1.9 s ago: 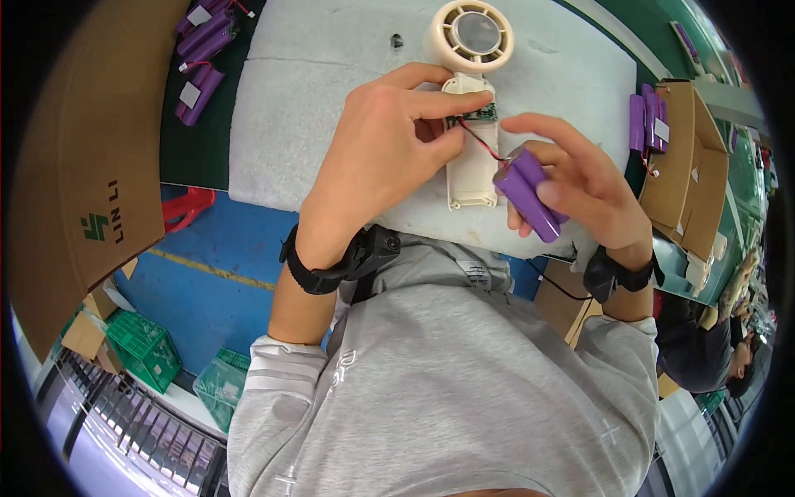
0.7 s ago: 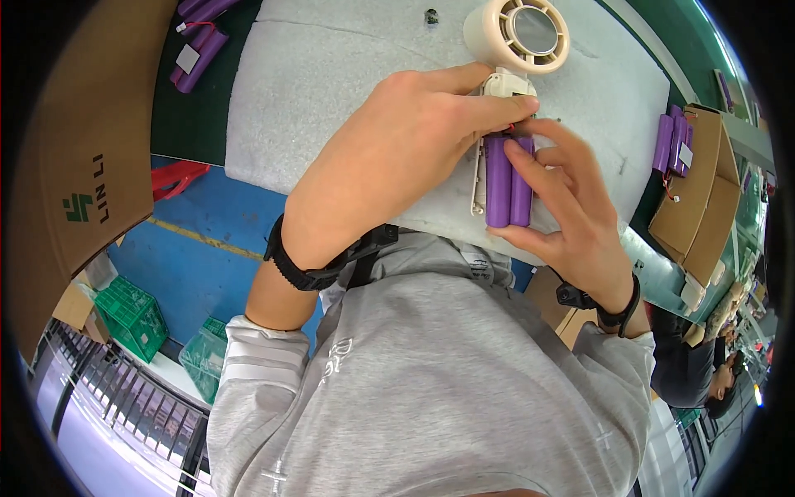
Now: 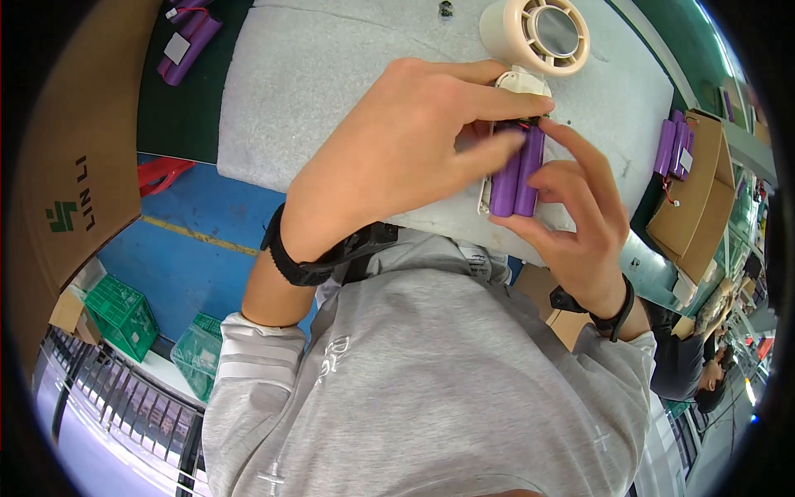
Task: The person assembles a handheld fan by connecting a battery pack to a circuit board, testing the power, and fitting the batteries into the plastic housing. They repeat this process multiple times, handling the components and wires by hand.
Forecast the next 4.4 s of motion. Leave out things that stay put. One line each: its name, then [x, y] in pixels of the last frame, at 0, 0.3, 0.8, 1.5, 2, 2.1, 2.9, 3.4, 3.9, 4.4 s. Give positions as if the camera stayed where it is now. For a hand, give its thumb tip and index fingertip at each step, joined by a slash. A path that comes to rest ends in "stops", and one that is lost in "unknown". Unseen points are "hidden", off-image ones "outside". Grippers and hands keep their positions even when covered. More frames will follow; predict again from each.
cream handheld fan housing: [522, 106] [524, 94] [504, 100] hidden hidden hidden hidden hidden hidden hidden
cream handheld fan housing: hidden hidden hidden hidden hidden hidden [697, 256] [753, 263] [544, 103] [575, 103]
purple battery pack: outside outside outside outside outside outside [132, 7] [426, 27] [427, 25] [602, 135]
white adhesive backing paper: hidden hidden hidden hidden hidden hidden [143, 3] [406, 25] [410, 26] [609, 142]
left hand: [503, 140]/[547, 103] [500, 161]/[540, 97] [494, 165]/[534, 99] [293, 68]/outside outside outside unknown
right hand: [499, 214]/[531, 178] [495, 208]/[525, 157] [497, 209]/[512, 139] [590, 131]/[618, 77] [657, 192]/[684, 170] [666, 202]/[688, 178] [689, 249]/[696, 256] [728, 287]/[748, 282] [596, 84]/[569, 45] [644, 98]/[588, 64]

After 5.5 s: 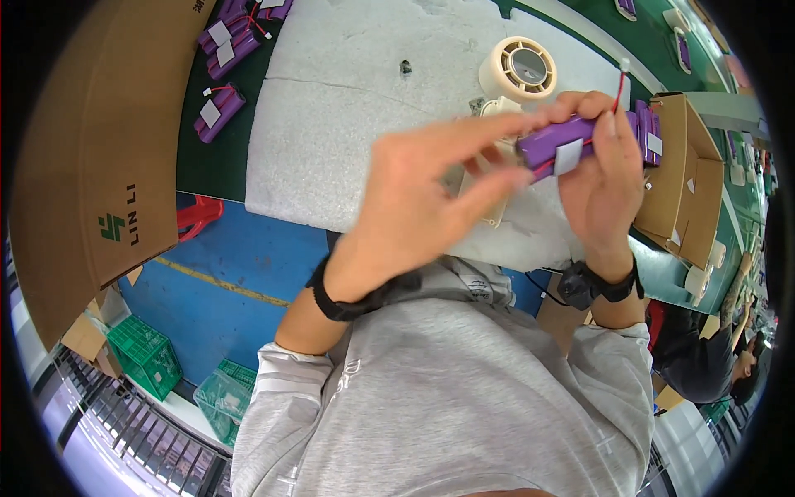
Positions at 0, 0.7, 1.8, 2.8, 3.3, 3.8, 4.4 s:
cream handheld fan housing: [502, 127] [514, 134] [506, 138] [503, 140] [498, 146] stops
purple battery pack: [562, 145] [564, 158] [535, 173] [545, 162] [558, 160] [550, 197] [548, 198]
small green circuit board: [477, 109] [479, 148] [479, 151] [472, 153] [466, 164] [468, 149] [477, 150]
left hand: [505, 162]/[507, 105] [487, 161]/[487, 139] [455, 153]/[477, 134] [484, 179]/[489, 157] [475, 144]/[473, 146] [474, 179]/[487, 126] [468, 173]/[475, 147]
right hand: [596, 124]/[572, 87] [522, 157]/[512, 119] [504, 170]/[505, 156] [505, 150]/[503, 133] [503, 165]/[507, 149] [509, 170]/[512, 163] [505, 171]/[513, 165]

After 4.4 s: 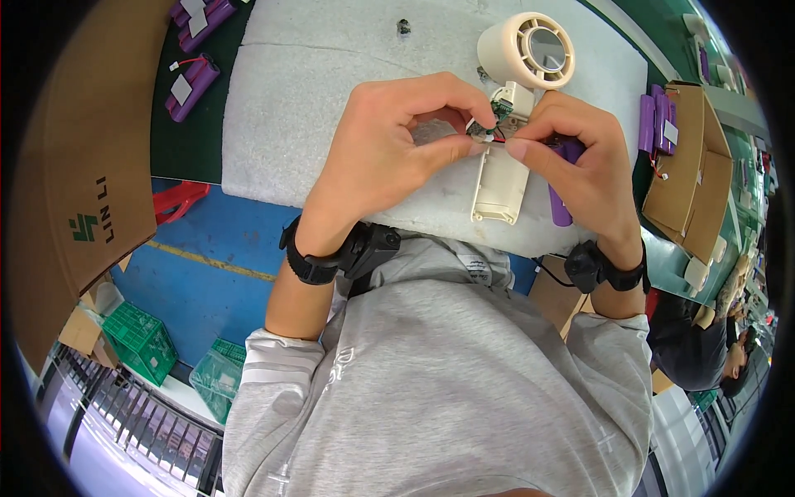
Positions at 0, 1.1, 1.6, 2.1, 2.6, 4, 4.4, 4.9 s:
purple battery pack: [564, 181] [558, 169] [553, 166] [550, 180] [561, 180] [568, 161] [562, 163] [560, 164]
small green circuit board: [486, 123] [513, 111] [517, 113] [511, 112] [508, 130] [508, 133] [510, 130] [512, 126]
left hand: [474, 147]/[483, 119] [469, 131]/[496, 93] [473, 124]/[494, 105] [479, 137]/[500, 89] [483, 148]/[504, 102] [477, 123]/[524, 113] [482, 136]/[530, 118] [485, 139]/[523, 112]
right hand: [515, 147]/[523, 141] [513, 131]/[518, 86] [512, 130]/[519, 87] [513, 123]/[524, 100] [516, 139]/[525, 121] [524, 130]/[544, 117] [560, 157]/[573, 128] [574, 166]/[580, 163]

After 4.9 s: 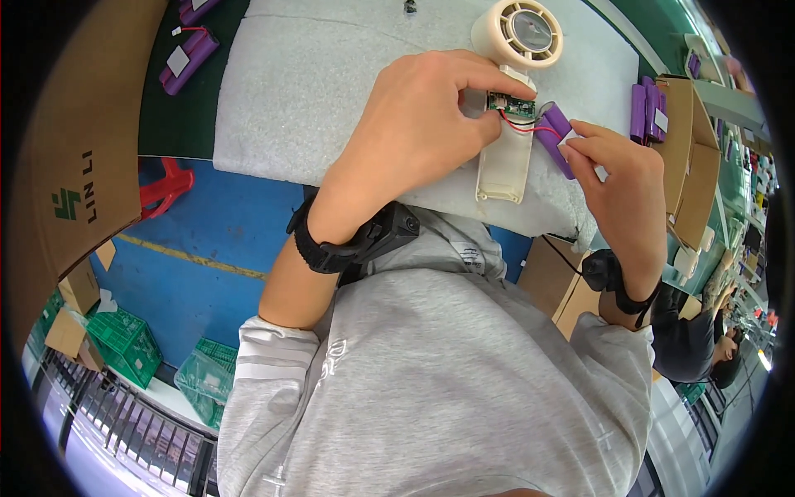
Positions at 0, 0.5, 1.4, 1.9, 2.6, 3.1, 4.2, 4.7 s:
cream handheld fan housing: [512, 99] [520, 97] [526, 99] [525, 102] [495, 79] [483, 87] [490, 97] [500, 97]
purple battery pack: [560, 140] [556, 135] [555, 136] [563, 146] [553, 159] [565, 180] [500, 158] [506, 154]
small green circuit board: [511, 106] [513, 105] [514, 106] [516, 108] [495, 84] [494, 89] [506, 93] [499, 97]
white adhesive backing paper: [570, 140] [568, 137] [614, 152] [636, 160] hidden hidden hidden hidden
left hand: [484, 117]/[521, 93] [486, 114]/[525, 92] [489, 110]/[527, 91] [493, 112]/[528, 92] [474, 99]/[507, 72] [475, 108]/[506, 72] [477, 99]/[512, 76] [486, 116]/[508, 80]
right hand: [570, 147]/[576, 145] [573, 143]/[579, 151] [573, 147]/[578, 139] [643, 166]/[643, 153] [545, 153]/[538, 93] [583, 236]/[533, 98] [514, 186]/[506, 118] [512, 182]/[529, 163]

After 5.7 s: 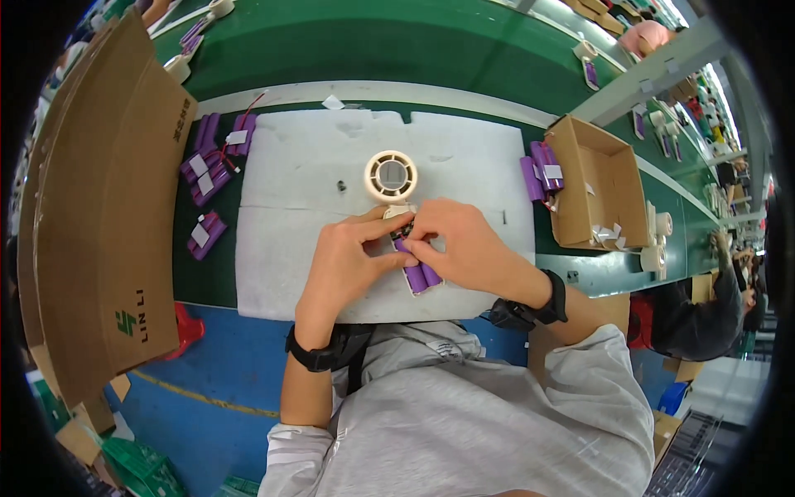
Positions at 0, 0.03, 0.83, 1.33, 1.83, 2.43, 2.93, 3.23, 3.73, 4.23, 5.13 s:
cream handheld fan housing: [400, 221] [401, 221] [452, 33] [452, 33] [452, 33] [452, 33] [452, 33] [452, 33] hidden hidden hidden
purple battery pack: [417, 265] [418, 264] [448, 43] [448, 43] [448, 43] [448, 43] [448, 43] [448, 43] hidden hidden hidden
purple battery pack: [206, 235] [206, 235] [212, 215] [222, 232] [276, 240] [263, 240] [199, 222] [205, 227] stops
cream handheld fan housing: [653, 252] [653, 252] [653, 252] [653, 252] [653, 252] [653, 252] [652, 247] [650, 251] [426, 249] [427, 217] [426, 224]
purple battery pack: [548, 166] [548, 166] [548, 166] [546, 159] [544, 160] [602, 211] [563, 214] [535, 216] [481, 221] [459, 207] [447, 247]
small green circuit board: hidden hidden hidden hidden hidden hidden hidden hidden [397, 242] [395, 223] [391, 226]
left hand: [412, 259]/[413, 215] [410, 258]/[411, 214] [223, 210]/[205, 198] [191, 232]/[208, 226] [217, 223]/[241, 221] [195, 187]/[209, 183] [164, 206]/[160, 205] [156, 241]/[147, 234] [374, 238]/[373, 202] [414, 238]/[407, 206] [380, 249]/[399, 232]
right hand: [414, 255]/[413, 232] [417, 258]/[415, 234] [485, 190]/[491, 153] [542, 175]/[549, 149] [540, 178]/[560, 133] [600, 200]/[606, 177] [653, 241]/[666, 257] [652, 249]/[665, 264] [469, 216]/[469, 196] [438, 222]/[452, 205] [423, 244]/[420, 233]

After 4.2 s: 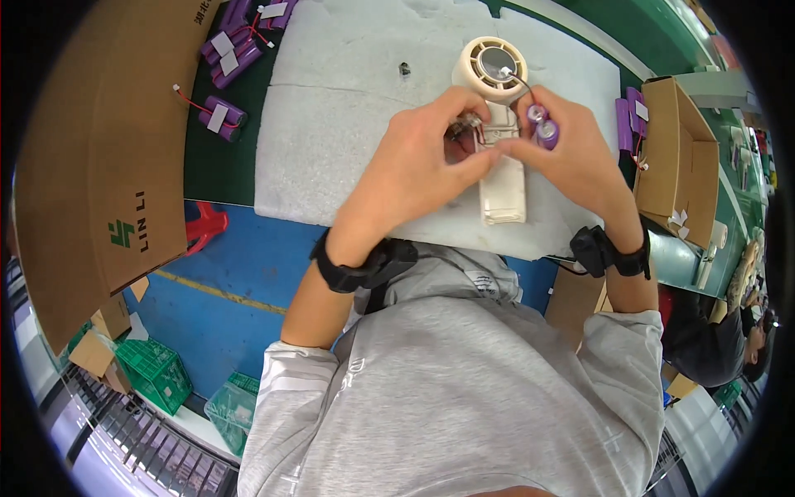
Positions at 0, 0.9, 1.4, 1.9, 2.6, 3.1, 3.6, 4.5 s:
purple battery pack: [543, 128] [521, 170] [522, 167] [539, 170] [538, 164] [542, 165] [544, 162] [538, 166]
small green circuit board: [462, 128] [458, 131] [466, 148] [462, 144] [457, 142] [464, 132] [467, 128] [489, 131]
left hand: [483, 151]/[481, 111] [439, 156]/[467, 139] [463, 164]/[475, 150] [476, 161]/[473, 149] [473, 157]/[470, 144] [469, 160]/[474, 112] [469, 154]/[468, 113] [465, 154]/[484, 112]
right hand: [514, 139]/[534, 123] [492, 161]/[492, 147] [493, 158]/[498, 145] [494, 174]/[501, 141] [502, 156]/[495, 138] [503, 153]/[492, 137] [507, 148]/[496, 131] [511, 148]/[502, 113]

